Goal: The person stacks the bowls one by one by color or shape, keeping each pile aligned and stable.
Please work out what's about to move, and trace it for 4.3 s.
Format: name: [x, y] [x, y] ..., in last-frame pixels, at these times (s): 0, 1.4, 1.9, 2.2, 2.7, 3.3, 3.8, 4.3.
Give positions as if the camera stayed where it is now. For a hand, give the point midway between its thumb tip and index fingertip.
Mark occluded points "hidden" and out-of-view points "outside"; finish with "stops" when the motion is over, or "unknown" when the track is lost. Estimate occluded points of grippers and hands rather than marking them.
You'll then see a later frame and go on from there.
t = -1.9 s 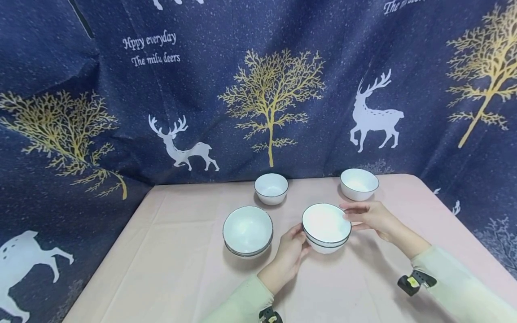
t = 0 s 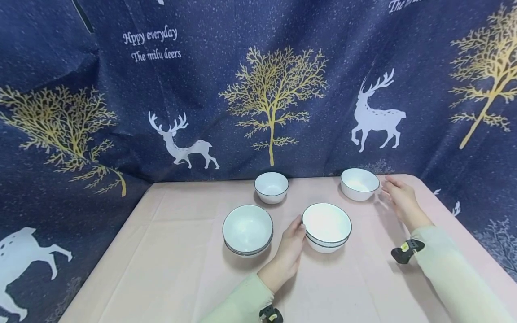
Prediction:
white bowl with dark rim: [359, 184] [360, 184] [357, 183] [357, 184] [356, 180] [351, 178] [345, 181] [345, 184]
right hand: [385, 179] [374, 187] [373, 184] [373, 184] [372, 181] [366, 178] stops

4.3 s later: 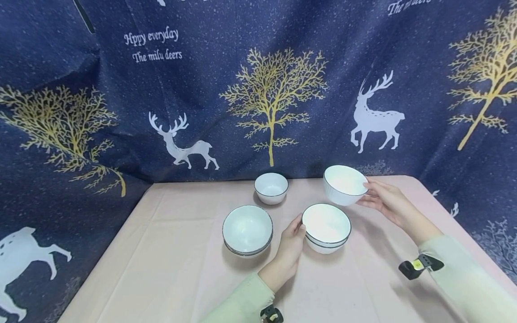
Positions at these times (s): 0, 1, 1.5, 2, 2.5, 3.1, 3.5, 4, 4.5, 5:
white bowl with dark rim: [345, 185] [341, 194] [336, 200] [330, 209] [327, 214] [325, 217] [325, 218] stops
right hand: [365, 182] [361, 188] [355, 192] [347, 197] [345, 201] [342, 203] [341, 203] [341, 206] stops

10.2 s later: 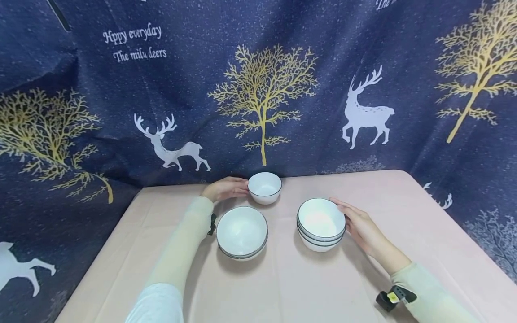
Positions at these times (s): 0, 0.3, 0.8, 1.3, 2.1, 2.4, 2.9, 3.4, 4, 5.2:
white bowl with dark rim: [264, 188] [264, 188] [263, 188] [262, 188] [265, 189] [262, 190] [254, 189] [248, 183] [250, 177] [271, 180]
left hand: [246, 184] [247, 186] [247, 187] [247, 189] [248, 186] [246, 184] [238, 183] [232, 180] [233, 174] [250, 176]

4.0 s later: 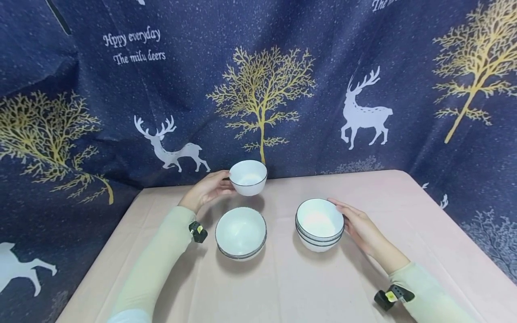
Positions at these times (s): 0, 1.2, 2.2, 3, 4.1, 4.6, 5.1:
white bowl with dark rim: [248, 178] [268, 179] [306, 192] [318, 205] [324, 214] stops
left hand: [232, 175] [249, 176] [285, 189] [297, 199] [297, 200] [297, 207] [298, 211]

